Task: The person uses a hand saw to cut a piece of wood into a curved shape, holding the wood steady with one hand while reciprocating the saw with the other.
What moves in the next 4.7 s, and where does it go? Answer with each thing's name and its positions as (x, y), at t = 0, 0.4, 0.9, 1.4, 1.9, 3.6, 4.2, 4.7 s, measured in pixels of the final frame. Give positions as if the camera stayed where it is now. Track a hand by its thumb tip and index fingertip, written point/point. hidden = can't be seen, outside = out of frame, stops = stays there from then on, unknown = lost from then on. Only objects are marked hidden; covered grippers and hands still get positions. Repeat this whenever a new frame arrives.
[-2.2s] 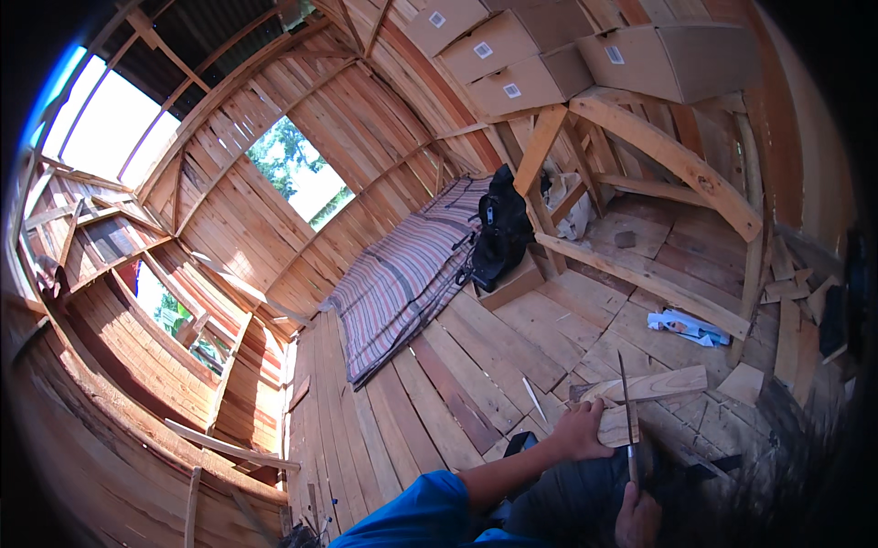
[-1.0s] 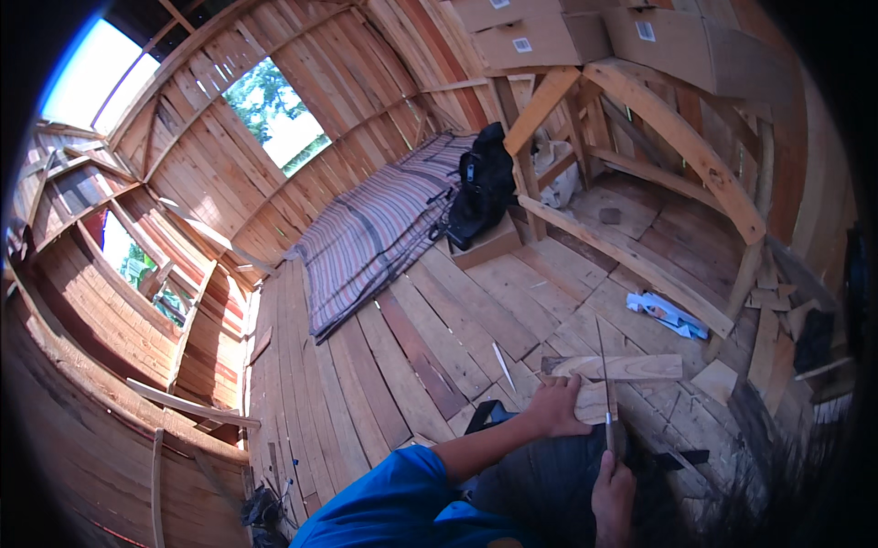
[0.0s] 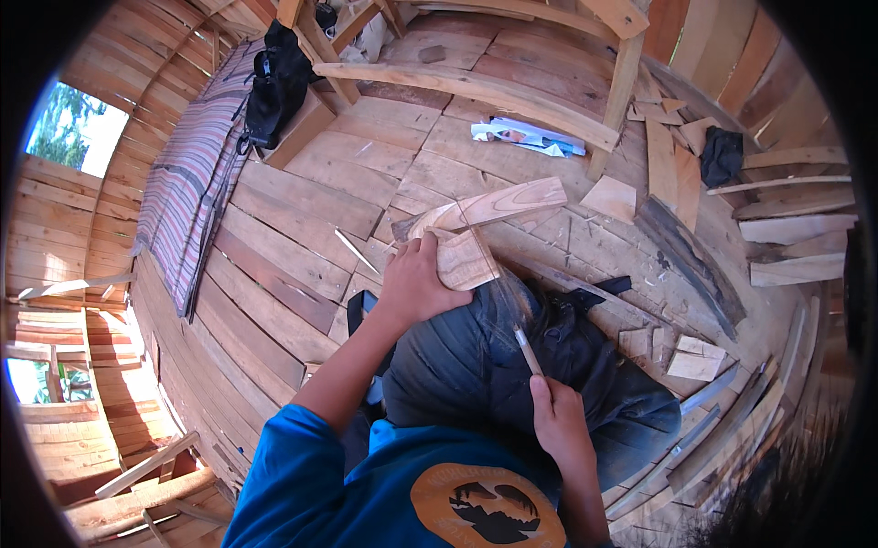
hand saw with long wooden handle: (520, 336) (528, 338) (530, 329) (518, 289) (541, 318) (526, 300) (529, 307) (577, 306)
short flat wooden board: (456, 262) (461, 267) (468, 262) (461, 260) (475, 268) (470, 260) (453, 266) (451, 280)
left hand: (464, 291)/(432, 245) (468, 297)/(439, 244) (474, 292)/(439, 247) (472, 289)/(435, 250) (477, 289)/(440, 248) (482, 290)/(440, 243) (472, 289)/(427, 249) (455, 298)/(438, 277)
right hand: (528, 363)/(531, 386) (534, 366)/(534, 388) (536, 364)/(532, 392) (530, 337)/(532, 371) (544, 358)/(544, 393) (532, 341)/(536, 380) (538, 348)/(533, 385) (555, 370)/(565, 377)

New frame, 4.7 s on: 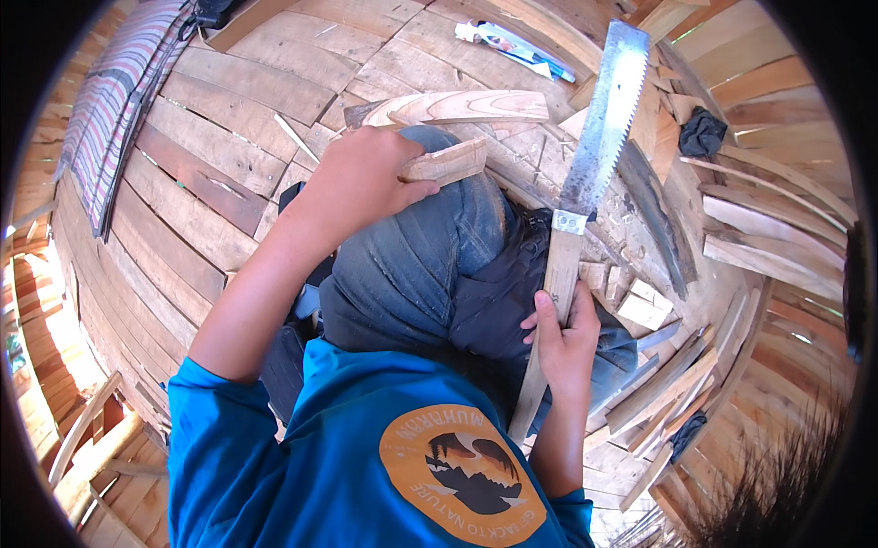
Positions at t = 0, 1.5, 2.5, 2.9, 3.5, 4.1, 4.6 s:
hand saw with long wooden handle: (569, 222) (523, 233) (511, 234) (533, 250) (523, 233) (523, 234) (532, 251)
short flat wooden board: (428, 167) (459, 175) (425, 174) (448, 183) (439, 181) (442, 178) (425, 161)
left hand: (430, 189)/(411, 163) (441, 198)/(428, 185) (430, 199)/(390, 181) (440, 206)/(408, 185) (434, 202)/(410, 184) (435, 202)/(413, 173) (417, 177)/(393, 140)
right hand: (539, 289)/(544, 298) (524, 297)/(541, 297) (513, 299)/(529, 296) (535, 311)/(549, 310) (528, 302)/(543, 297) (525, 294)/(539, 290) (510, 318)/(521, 319)

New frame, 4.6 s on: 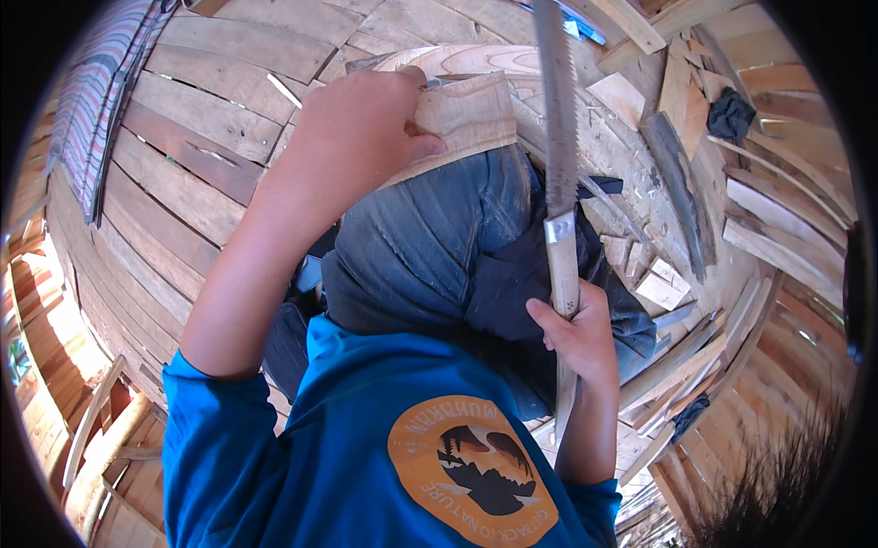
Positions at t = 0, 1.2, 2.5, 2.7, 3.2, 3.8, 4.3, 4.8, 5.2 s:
hand saw with long wooden handle: (560, 227) (549, 180) (535, 159) (539, 172) (516, 160) (517, 144) (520, 124) (514, 110) (523, 123)
short flat wooden board: (442, 121) (442, 116) (448, 111) (452, 117) (467, 124) (466, 110) (471, 100) stops
left hand: (432, 140)/(402, 96) (479, 164)/(394, 100) (482, 121)/(402, 92) (480, 119)/(403, 91) (441, 75)/(396, 77) (440, 59)/(402, 70) stops
right hand: (533, 301)/(545, 302) (546, 247)/(553, 236) (530, 235)/(544, 229) (527, 248)/(542, 239) (506, 242)/(523, 232) (509, 236)/(525, 227) (518, 218)/(534, 211) (524, 209)/(536, 196) (525, 215)/(541, 206)

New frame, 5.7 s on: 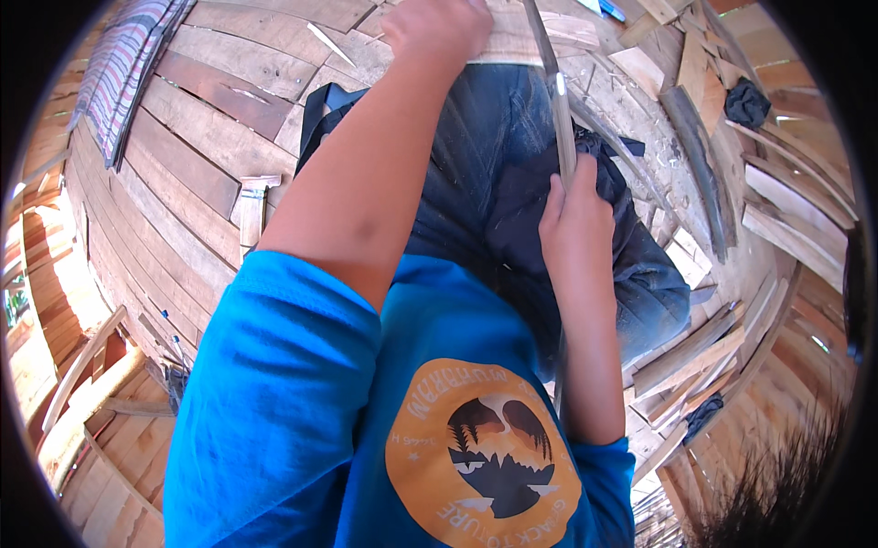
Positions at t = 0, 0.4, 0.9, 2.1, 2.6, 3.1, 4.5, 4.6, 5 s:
hand saw with long wooden handle: (557, 85) (565, 93) (550, 79) (551, 76) (555, 74) (550, 84) (547, 56) (547, 54) (568, 60)
short flat wooden board: (499, 40) (507, 44) (498, 33) (497, 38) (496, 34) (493, 39) (480, 29) (481, 25) (500, 27)
left hand: outside/(444, 17) outside/(441, 15) outside/(435, 11) outside/(441, 12) outside/(429, 7) outside/(439, 9) (514, 67)/(444, 9) (516, 62)/(444, 7) (529, 57)/(454, 8)
right hand: (555, 170)/(570, 158) (553, 176)/(566, 173) (543, 171)/(557, 160) (544, 164)/(558, 145) (545, 170)/(557, 160) (549, 180)/(562, 164) (545, 152)/(554, 148) (553, 152)/(561, 151) (573, 151)/(579, 152)

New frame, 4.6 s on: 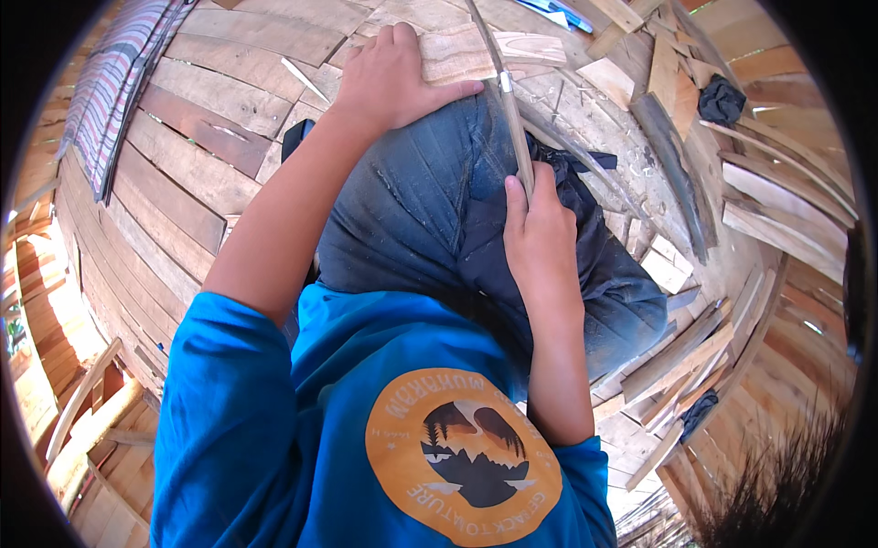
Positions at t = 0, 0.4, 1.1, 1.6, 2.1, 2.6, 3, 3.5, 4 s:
hand saw with long wooden handle: (505, 84) (526, 86) (527, 111) (525, 90) (540, 127) (560, 175) (550, 148) (557, 168) (542, 109)
short flat wooden board: (440, 58) (460, 57) (457, 64) (456, 63) (453, 61) (461, 67) stops
left hand: (476, 93)/(405, 41) (489, 86)/(415, 41) (467, 96)/(420, 46) (462, 83)/(418, 44) (462, 78)/(419, 44) (467, 88)/(426, 43) (463, 91)/(423, 41) (467, 78)/(427, 42) (465, 93)/(428, 42)
right hand: (515, 182)/(524, 179) (534, 179)/(542, 177) (534, 193)/(539, 184) (536, 181)/(541, 172) (542, 206)/(547, 195) (550, 235)/(555, 226) (546, 219)/(553, 212) (550, 234)/(557, 230) (544, 194)/(550, 185)

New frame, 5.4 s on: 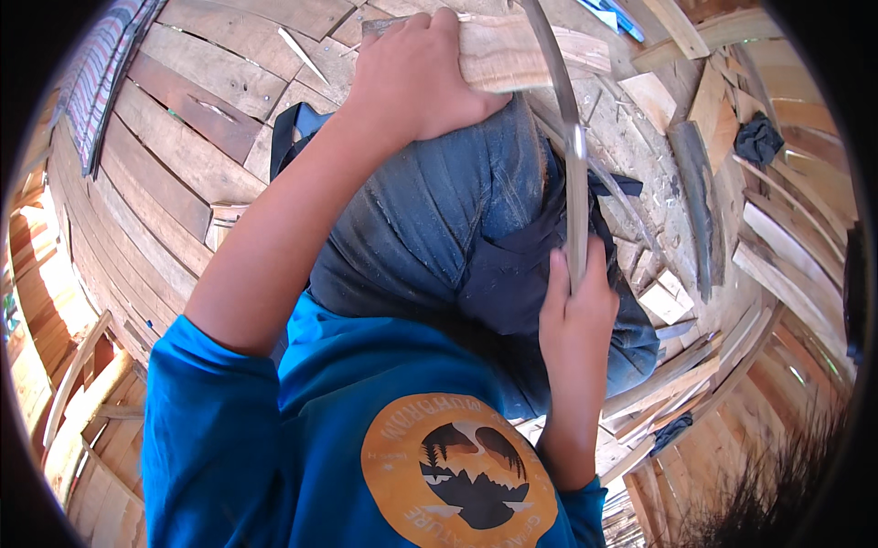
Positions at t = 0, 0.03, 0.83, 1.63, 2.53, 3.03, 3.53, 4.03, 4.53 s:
hand saw with long wooden handle: (576, 141) (579, 175) (577, 142) (592, 189) (598, 242) (594, 202) (584, 137) (594, 153) (618, 169)
short flat wooden board: (481, 60) (478, 55) (485, 57) (496, 63) (505, 67) (502, 70) (496, 59) (499, 60) (522, 79)
left hand: (490, 77)/(439, 32) (490, 75)/(438, 33) (488, 78)/(435, 29) (498, 92)/(451, 33) (501, 87)/(452, 33) (508, 99)/(462, 35) (498, 84)/(452, 28) (488, 81)/(443, 31) (507, 97)/(475, 33)
right hand: (559, 263)/(567, 260) (561, 278)/(568, 274) (555, 254)/(566, 247) (558, 289)/(566, 276) (561, 316)/(569, 311) (561, 292)/(570, 287) (558, 251)/(568, 240) (569, 257)/(578, 254) (576, 277)/(588, 262)

